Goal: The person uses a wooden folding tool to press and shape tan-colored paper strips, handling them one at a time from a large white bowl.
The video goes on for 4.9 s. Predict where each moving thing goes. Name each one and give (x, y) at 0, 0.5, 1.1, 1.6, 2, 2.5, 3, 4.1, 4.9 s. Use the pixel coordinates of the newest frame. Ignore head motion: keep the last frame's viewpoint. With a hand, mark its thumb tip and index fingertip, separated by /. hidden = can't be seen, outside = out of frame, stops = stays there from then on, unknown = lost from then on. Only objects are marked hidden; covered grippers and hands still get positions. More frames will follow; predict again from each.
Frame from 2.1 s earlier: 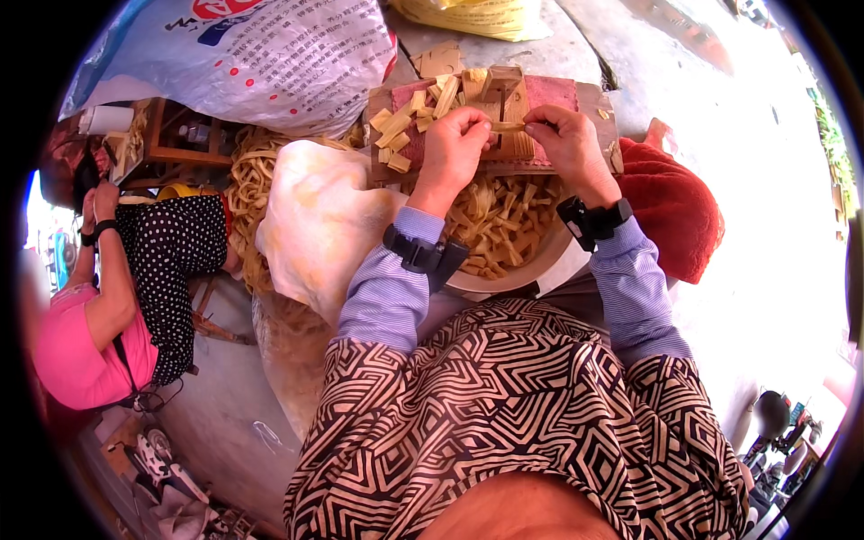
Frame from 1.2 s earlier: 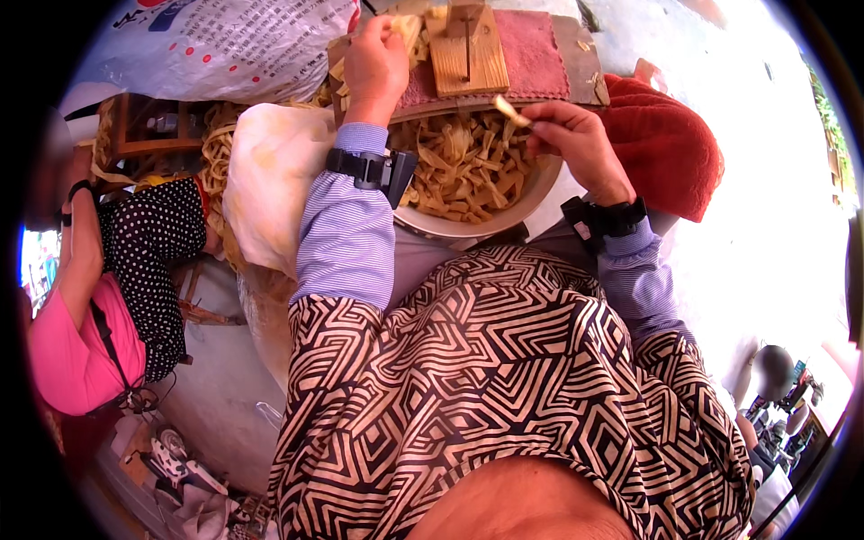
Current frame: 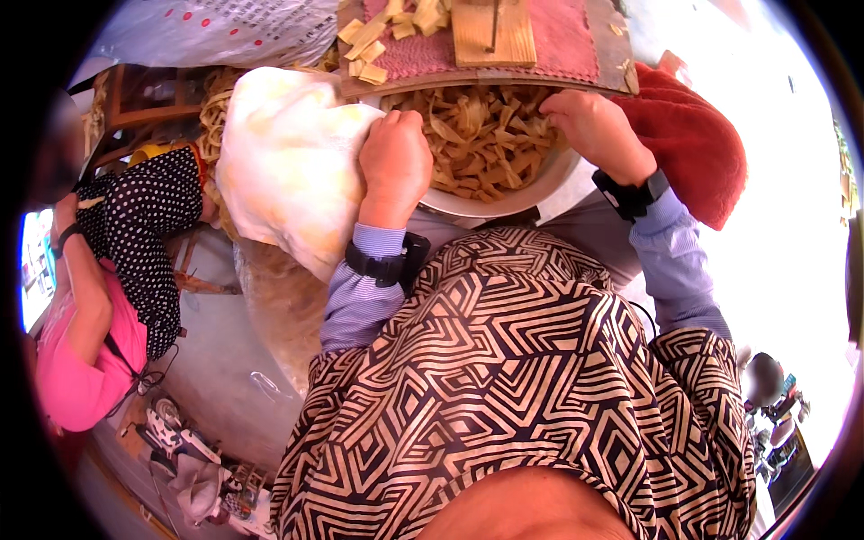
long tan strip: hidden (467, 121) (601, 257) (605, 258) (552, 206) (540, 148) (548, 141) (554, 130) (548, 84)
left hand: (420, 128)/(418, 129) (458, 120)/(453, 120) (486, 363)/(481, 353) (391, 341)/(403, 334) (356, 242)/(363, 247) (516, 160)/(521, 151) (472, 145)/(472, 90) (564, 85)/(550, 94) (528, 92)/(537, 69)
right hand: (556, 114)/(549, 105) (542, 135)/(529, 115) (671, 169)/(667, 149) (812, 178)/(800, 151) (827, 228)/(821, 211) (583, 174)/(585, 166) (623, 171)/(620, 161) (548, 117)/(549, 133) (542, 78)/(523, 89)

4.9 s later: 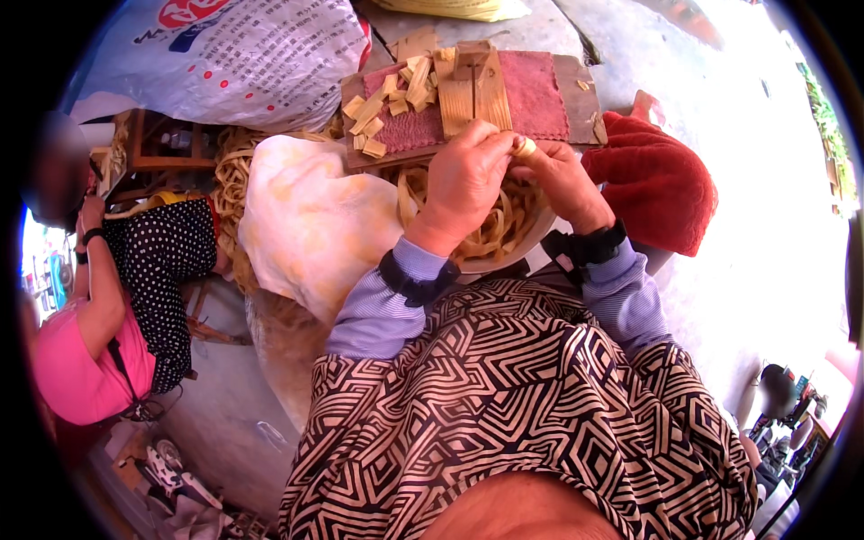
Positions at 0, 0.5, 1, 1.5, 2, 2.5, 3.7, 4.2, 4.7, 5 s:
long tan strip: (522, 147) (507, 131) (499, 151) (479, 106) (452, 118) (506, 148) (504, 140) (493, 157) (497, 151) (499, 160)
left hand: (505, 157)/(511, 135) (504, 138)/(504, 144) (479, 171)/(478, 170) (455, 112)/(456, 116) (442, 117)/(440, 122) (498, 103)/(502, 129) (497, 140)/(500, 145) (468, 177)/(471, 170) (487, 164)/(486, 157) (493, 169)/(483, 171)
right hand: (517, 142)/(503, 153) (516, 140)/(517, 131) (512, 128)/(505, 121) (516, 97)/(507, 101) (509, 119)/(506, 108) (503, 134)/(493, 153) (520, 146)/(519, 139) (532, 127)/(532, 105) (513, 148)/(503, 139) (514, 156)/(498, 139)

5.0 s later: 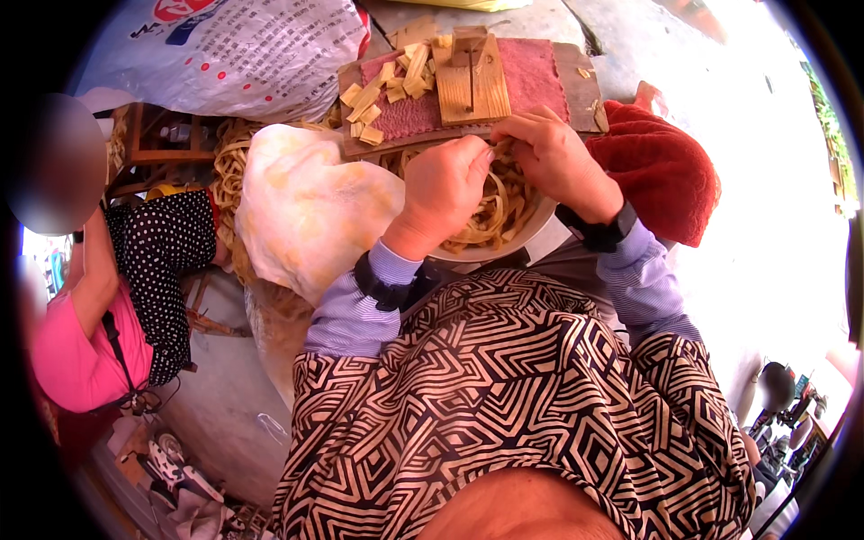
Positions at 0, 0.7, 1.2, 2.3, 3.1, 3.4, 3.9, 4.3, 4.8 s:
long tan strip: (497, 146) (477, 92) (447, 88) (499, 126) (509, 142) (485, 158) (495, 148) (493, 160) (467, 95)
left hand: (490, 154)/(481, 156) (447, 95)/(451, 98) (437, 88)/(434, 87) (496, 150)/(499, 154) (494, 150)/(493, 161) (469, 166)/(469, 161) (488, 168)/(483, 170) (490, 158)/(490, 174) (445, 98)/(451, 103)
right hand: (512, 142)/(496, 125) (507, 89)/(503, 91) (506, 98)/(501, 88) (501, 126)/(509, 128) (515, 132)/(516, 123) (515, 140)/(508, 122) (509, 153)/(505, 141) (500, 171)/(488, 158) (502, 93)/(498, 93)

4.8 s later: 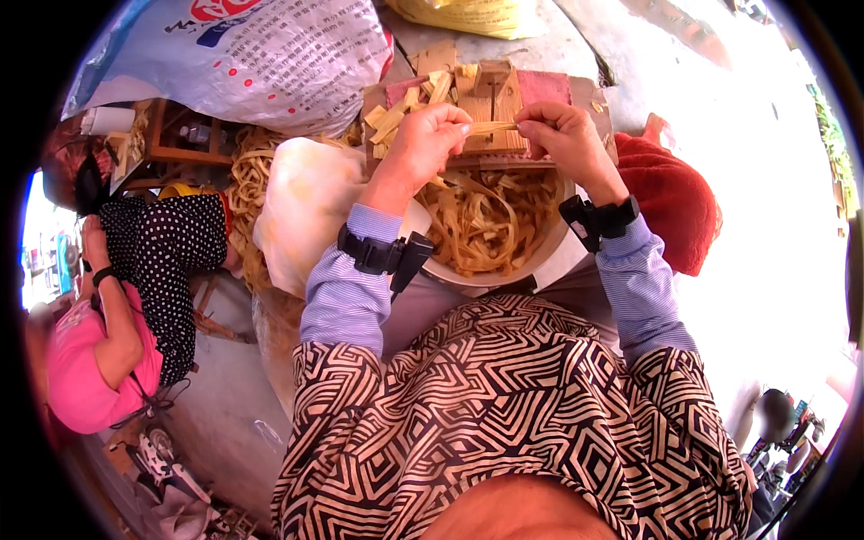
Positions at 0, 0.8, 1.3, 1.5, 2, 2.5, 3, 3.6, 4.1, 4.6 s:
long tan strip: (490, 127) (443, 129) (419, 158) (449, 174) (511, 195) (528, 167) (518, 192) (513, 201) (534, 190) (493, 156)
left hand: (469, 128)/(474, 133) (438, 137)/(447, 130) (426, 174)/(438, 166) (447, 185)/(464, 185) (508, 188)/(499, 208) (519, 178)/(531, 178) (514, 213)/(516, 221) (509, 208)/(521, 181) (523, 202)/(533, 207) (494, 173)/(478, 181)
right hand: (523, 127)/(519, 127) (514, 214)/(519, 212) (495, 215)/(486, 206) (533, 190)/(506, 198) (507, 183)/(512, 184) (533, 167)/(522, 150) (526, 183)/(523, 179) (512, 201)/(501, 203) (546, 167)/(543, 165) (538, 189)/(539, 175)

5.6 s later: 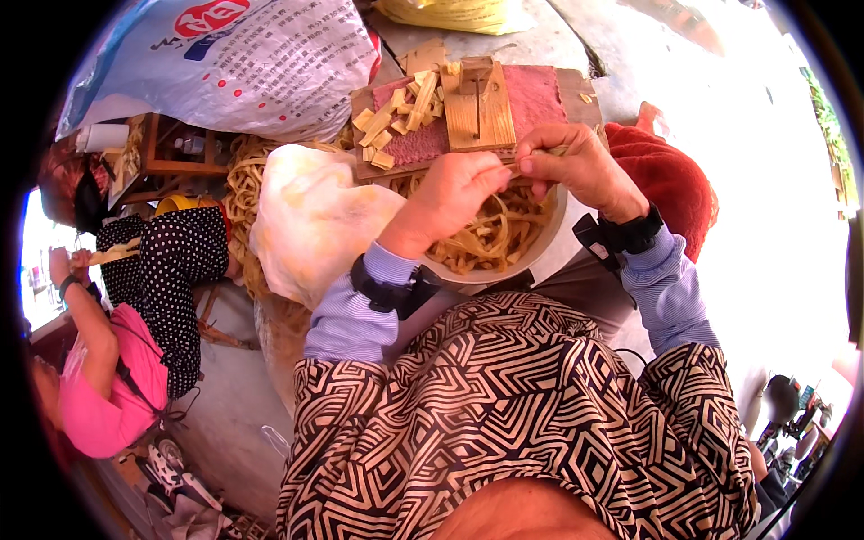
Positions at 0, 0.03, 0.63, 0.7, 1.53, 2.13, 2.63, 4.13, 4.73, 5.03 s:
long tan strip: (513, 169) (512, 168) (474, 116) (472, 114) (502, 157) (518, 153) (514, 181) (460, 116) (491, 194) (523, 145)
left hand: (503, 170)/(500, 184) (502, 171)/(498, 186) (449, 116)/(452, 121) (448, 113)/(450, 119) (495, 143)/(500, 159) (514, 181)/(523, 176) (513, 186)/(516, 169) (451, 108)/(445, 109) (484, 171)/(492, 179) (521, 177)/(533, 181)
right hand: (524, 163)/(519, 165) (526, 161)/(522, 164) (512, 114)/(505, 112) (511, 111)/(503, 108) (503, 145)/(503, 149) (521, 152)/(517, 142) (510, 175)/(495, 174) (501, 112)/(500, 108) (506, 182)/(508, 186) (523, 141)/(516, 144)

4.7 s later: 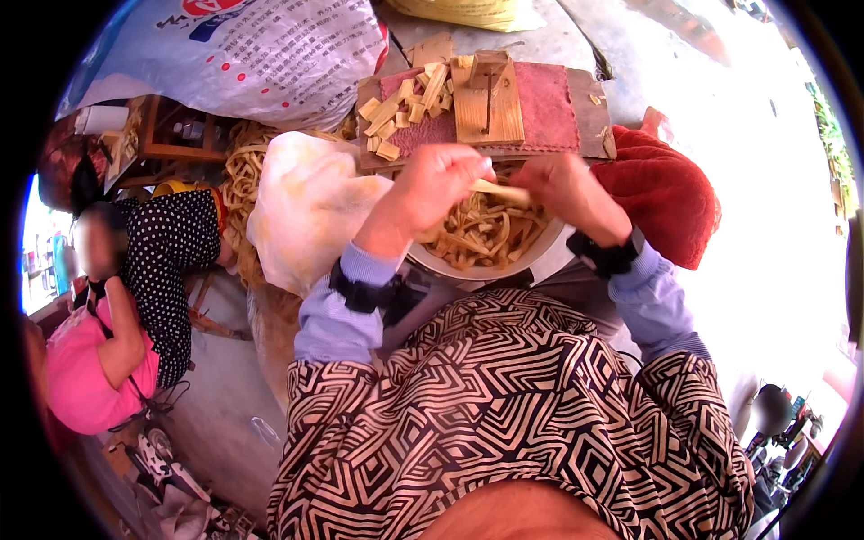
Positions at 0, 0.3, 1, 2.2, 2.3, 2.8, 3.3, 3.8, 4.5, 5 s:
long tan strip: (497, 190) (532, 142) (524, 182) (496, 141) (488, 118) (476, 131) (503, 205) (519, 174) (546, 139) (528, 171)
left hand: (491, 167)/(498, 176) (529, 175)/(541, 179) (526, 192)/(529, 169) (479, 150)/(476, 162) (463, 122)/(462, 132) (465, 128)/(462, 136) (504, 159)/(505, 172) (502, 143)/(499, 157) (543, 160)/(557, 157) (514, 179)/(521, 159)
right hand: (512, 179)/(514, 183) (532, 138)/(524, 141) (523, 177)/(505, 175) (525, 139)/(524, 138) (521, 118)/(520, 115) (517, 130)/(517, 129) (508, 194)/(488, 203) (552, 139)/(550, 132) (543, 141)/(532, 131) (523, 160)/(505, 175)

